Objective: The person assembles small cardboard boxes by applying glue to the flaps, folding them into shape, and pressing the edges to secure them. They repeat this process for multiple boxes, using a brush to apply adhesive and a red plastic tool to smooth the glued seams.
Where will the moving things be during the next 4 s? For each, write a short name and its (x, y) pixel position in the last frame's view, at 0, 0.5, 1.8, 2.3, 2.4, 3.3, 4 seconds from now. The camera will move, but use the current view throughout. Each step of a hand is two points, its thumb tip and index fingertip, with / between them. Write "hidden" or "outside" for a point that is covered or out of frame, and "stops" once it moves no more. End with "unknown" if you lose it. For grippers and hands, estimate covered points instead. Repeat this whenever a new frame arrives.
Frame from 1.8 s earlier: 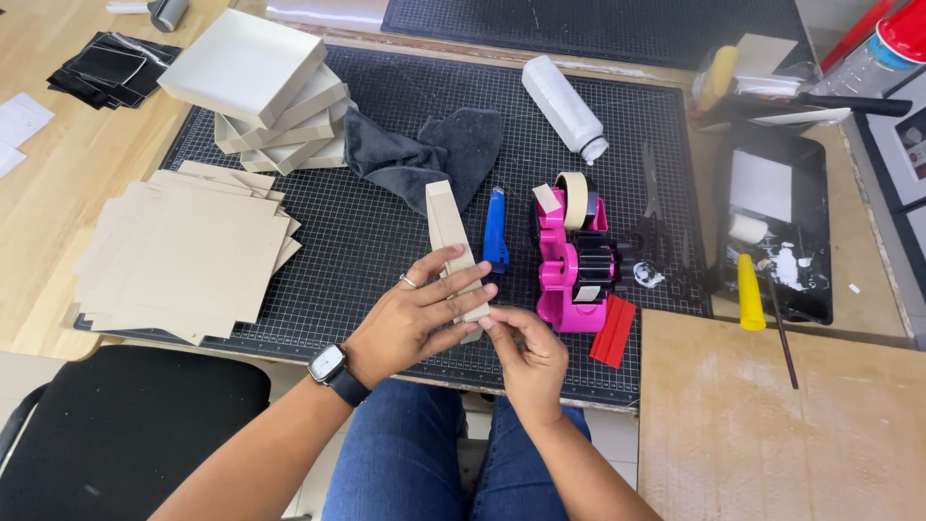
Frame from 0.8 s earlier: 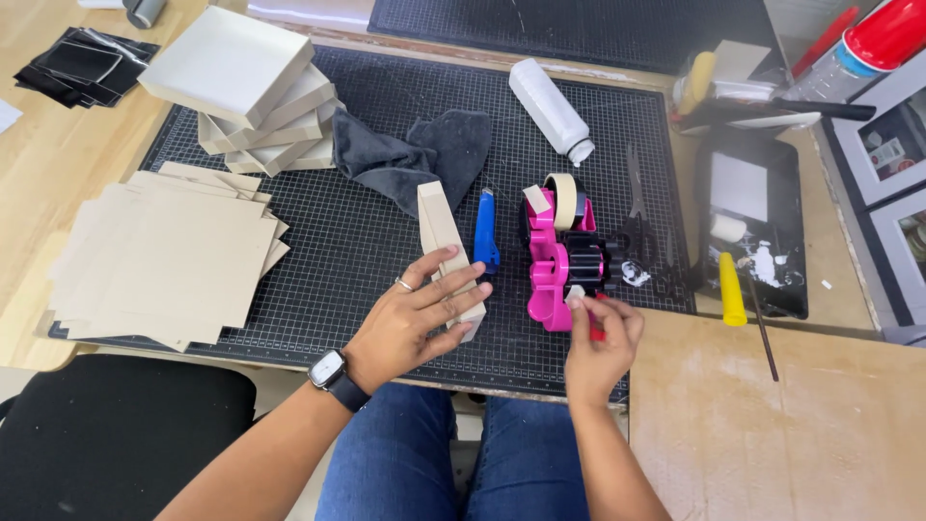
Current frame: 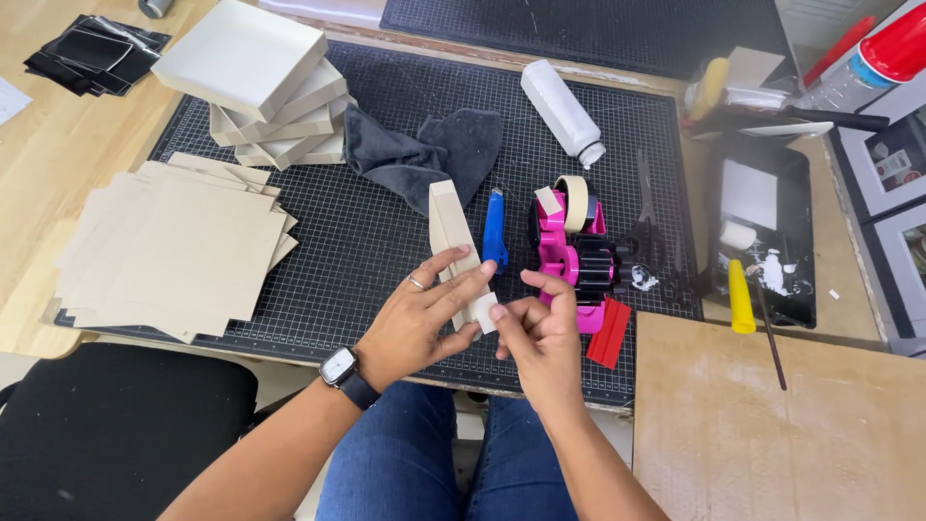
shallow cardboard box: (459, 258) (458, 258) (458, 256) (460, 257) (460, 257) (462, 261) (422, 299)
left hand: (482, 320)/(496, 270) (479, 320)/(501, 278) (477, 323)/(501, 293) (476, 324)/(502, 294) (477, 324)/(504, 293) (469, 332)/(502, 288) (488, 344)/(499, 301)
right hand: (495, 312)/(523, 277) (491, 310)/(524, 283) (482, 328)/(478, 325) (478, 326)/(477, 319) (484, 322)/(485, 321) (607, 329)/(627, 319) (598, 336)/(627, 320)

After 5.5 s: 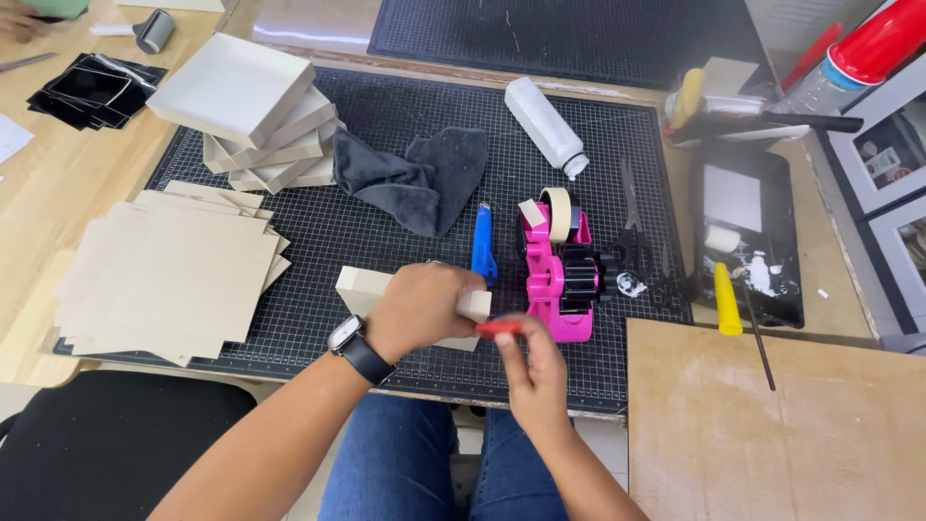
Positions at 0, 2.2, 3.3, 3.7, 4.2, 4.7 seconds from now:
shallow cardboard box: (411, 305) (238, 71) stops
red plastic squeegee: (499, 329) (628, 345) (585, 348) stops
notched cardboard box blank: hidden hidden (73, 295) (265, 430) (381, 365) (390, 333)
left hand: (470, 334)/(480, 294) (234, 146)/(206, 111) outside (130, 461)/(146, 423) (283, 362)/(268, 299) (299, 319)/(278, 266)
right hand: (501, 333)/(492, 325) (629, 343)/(675, 321) (442, 368)/(456, 331) (373, 423)/(362, 404) (461, 414)/(454, 406) (461, 382)/(453, 382)

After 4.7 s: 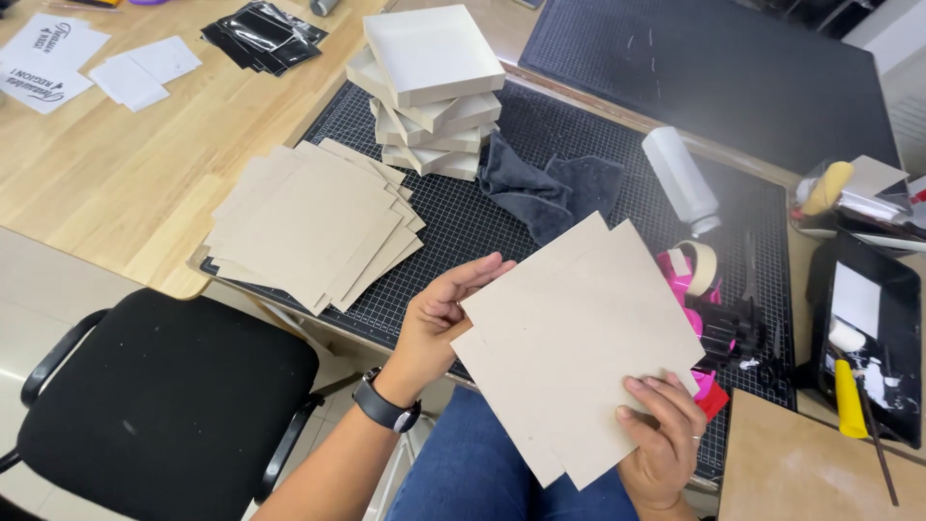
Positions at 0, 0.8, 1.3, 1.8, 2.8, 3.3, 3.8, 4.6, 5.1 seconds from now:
notched cardboard box blank: (579, 349) (602, 340) (591, 348) (576, 349) (602, 356) (575, 340) (561, 346) (564, 344) (588, 342)
left hand: (493, 311)/(494, 258) (530, 282)/(524, 229) (520, 287)/(516, 236) (515, 300)/(509, 245) (519, 319)/(507, 310) (531, 314)/(531, 283) (543, 328)/(511, 269) (615, 360)/(642, 326) (671, 388)/(666, 344)
right hand: (630, 413)/(621, 411) (629, 407)/(622, 406) (621, 412)/(613, 406) (604, 409)/(601, 405) (661, 403)/(662, 371) (628, 367)/(641, 351) (614, 366)/(628, 356) (598, 375)/(629, 356) (642, 409)/(685, 380)

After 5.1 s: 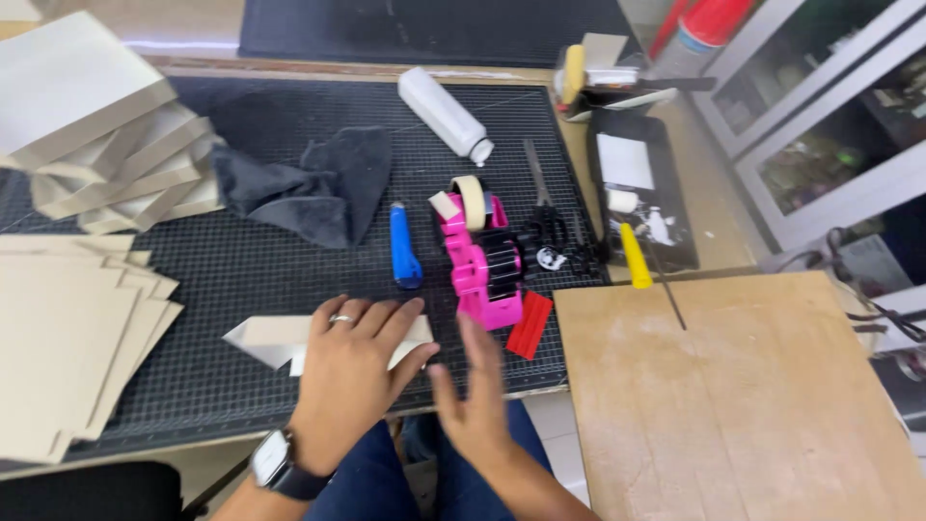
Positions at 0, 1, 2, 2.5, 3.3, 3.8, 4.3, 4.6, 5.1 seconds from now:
thin brown glue brush: (666, 287) (701, 257) (733, 284) (561, 364) (556, 358) (554, 359) (566, 364) (565, 365) (569, 356)
left hand: (436, 345)/(418, 303) (435, 332)/(418, 292) (402, 320)/(402, 307) (400, 324)/(394, 319) stops
right hand: (438, 371)/(464, 323) (697, 246)/(693, 245) (729, 269)/(726, 270) (558, 353)/(544, 352) (557, 345)/(541, 344) (556, 345)/(540, 345) (574, 347)/(554, 352) (575, 352)/(554, 353) (579, 340)/(559, 343)

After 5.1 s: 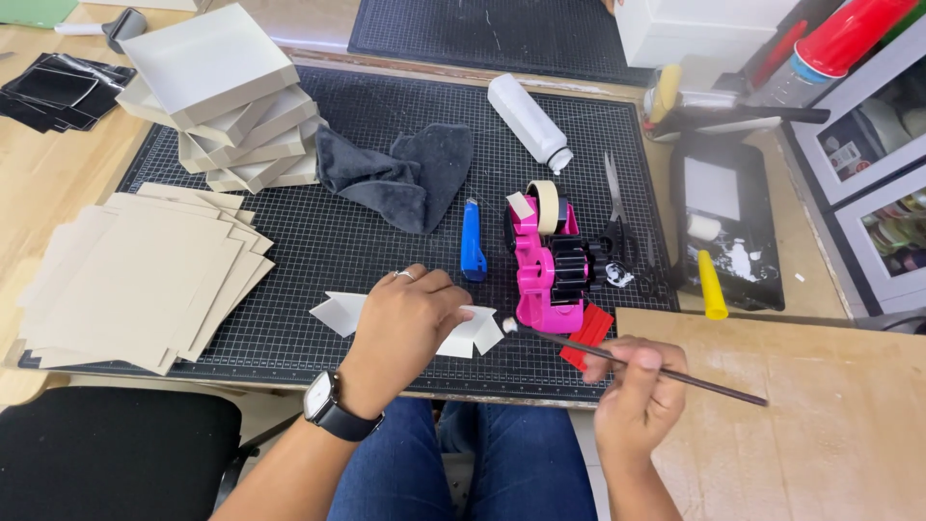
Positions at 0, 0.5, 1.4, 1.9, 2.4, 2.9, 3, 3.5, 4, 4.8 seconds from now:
thin brown glue brush: (637, 365) (634, 358) (633, 359) (809, 310) (760, 320) stops
left hand: (468, 312)/(462, 308) (466, 314)/(462, 308) (465, 312)/(463, 307) (472, 309)/(463, 306) (476, 311)/(469, 297) (481, 311)/(483, 303) (485, 312)/(483, 304) (486, 316)/(488, 309) (487, 335)/(489, 315) (486, 341)/(493, 316)
right hand: (648, 352)/(625, 353) (648, 346)/(626, 353) (650, 351)/(623, 352) (805, 291)/(798, 293) (803, 379)/(846, 366) (496, 341)/(494, 306) (496, 340)/(493, 311) (483, 345)/(486, 313) (479, 340)/(486, 311) (476, 344)/(485, 314)

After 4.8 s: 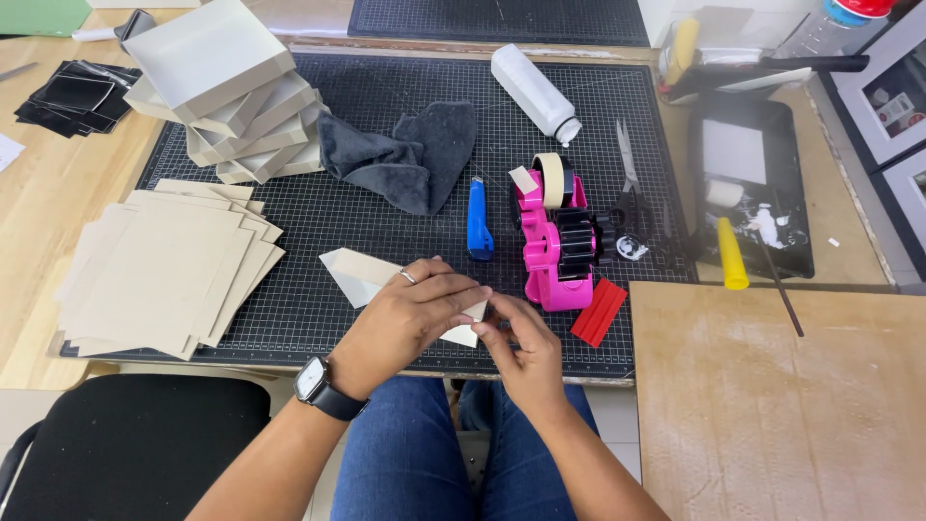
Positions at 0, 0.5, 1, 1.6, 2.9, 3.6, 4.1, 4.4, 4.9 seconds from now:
right hand: (478, 324)/(486, 293) (479, 325)/(487, 295) (480, 324)/(486, 293) (480, 324)/(488, 292) (480, 328)/(498, 292) (482, 347)/(488, 319) (611, 231)/(621, 210) (611, 208)/(597, 208) (589, 184)/(588, 213)

